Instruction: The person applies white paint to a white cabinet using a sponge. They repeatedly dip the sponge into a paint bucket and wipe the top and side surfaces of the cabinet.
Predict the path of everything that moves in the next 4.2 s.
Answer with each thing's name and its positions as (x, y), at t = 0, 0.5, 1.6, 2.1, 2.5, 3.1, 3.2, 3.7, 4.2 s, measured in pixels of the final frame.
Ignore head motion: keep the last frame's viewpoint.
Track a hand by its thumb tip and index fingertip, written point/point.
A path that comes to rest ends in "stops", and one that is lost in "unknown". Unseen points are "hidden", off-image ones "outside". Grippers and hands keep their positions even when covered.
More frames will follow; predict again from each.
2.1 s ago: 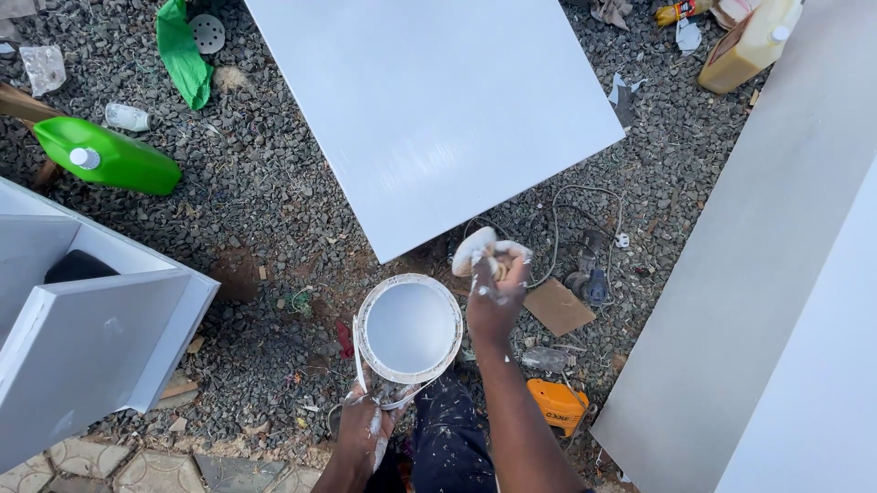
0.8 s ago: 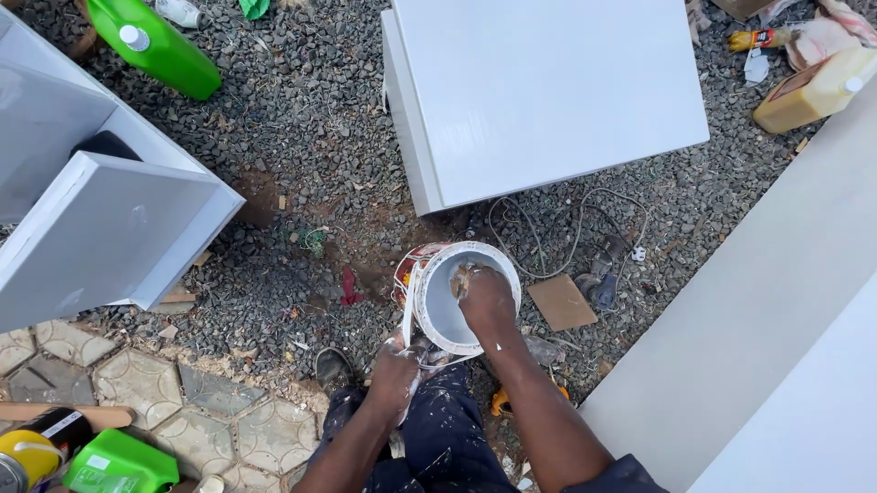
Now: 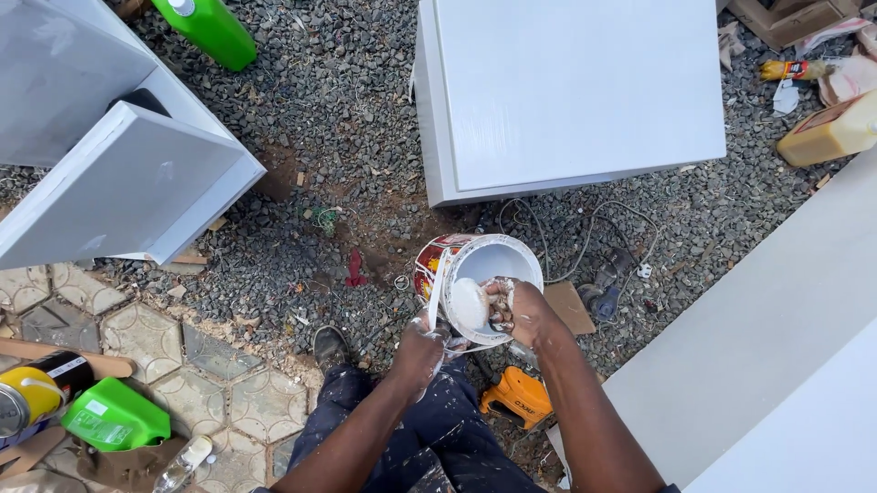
white paint bucket: (480, 288) (490, 278) (447, 237) (405, 216) (405, 208) (411, 206) (413, 206) (413, 201) (398, 206)
paint-soaked round sponge: (476, 304) (486, 302) (434, 196) (500, 178) (563, 188) (578, 188) (622, 172) (379, 201) (566, 190)
left hand: (441, 333)/(439, 322) (456, 316)/(434, 309) (405, 261)/(401, 258) (351, 231)/(349, 226) (355, 221)/(354, 211) (364, 217)/(357, 212) (365, 216)/(361, 209) (356, 215)/(353, 227) (349, 216)/(347, 211)
right hand: (482, 286)/(475, 291) (512, 298)/(492, 285) (440, 212)/(460, 191) (500, 191)/(507, 181) (545, 213)/(551, 204) (560, 212)/(568, 199) (620, 189)/(620, 184) (394, 209)/(397, 209) (583, 209)/(582, 191)

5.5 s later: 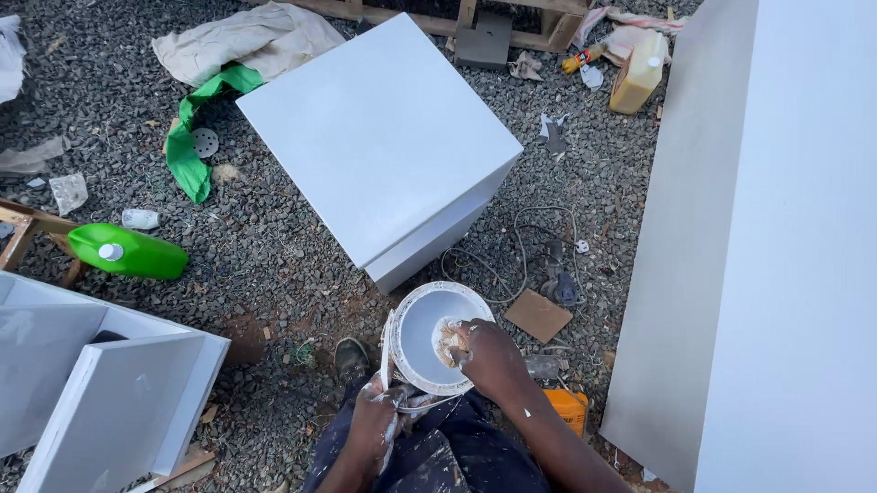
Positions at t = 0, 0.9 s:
white paint bucket: (440, 338) (441, 389)
paint-soaked round sponge: (449, 341) (439, 375)
left hand: (405, 387)/(403, 384) (398, 460)/(403, 453)
right hand: (452, 351)/(453, 327) (443, 385)/(453, 381)

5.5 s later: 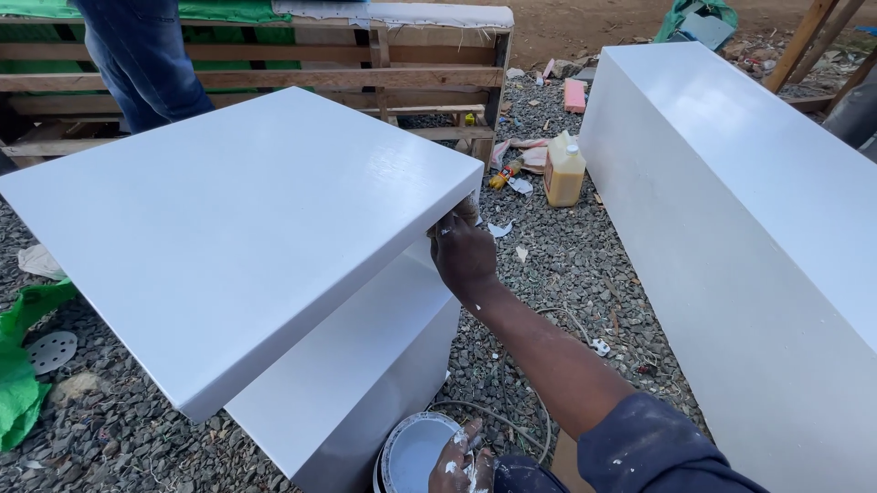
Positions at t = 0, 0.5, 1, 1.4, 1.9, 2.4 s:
white paint bucket: (417, 455) (417, 455) (417, 455) (417, 455) (424, 481) (430, 477)
paint-soaked round sponge: (466, 211) (508, 235) (482, 261) (455, 228) (431, 397) (420, 457)
right hand: (441, 232)/(445, 223) (515, 250)/(515, 235) (496, 266)/(491, 252) (482, 230)/(466, 221) (451, 370)/(436, 370) (406, 427)/(416, 423)

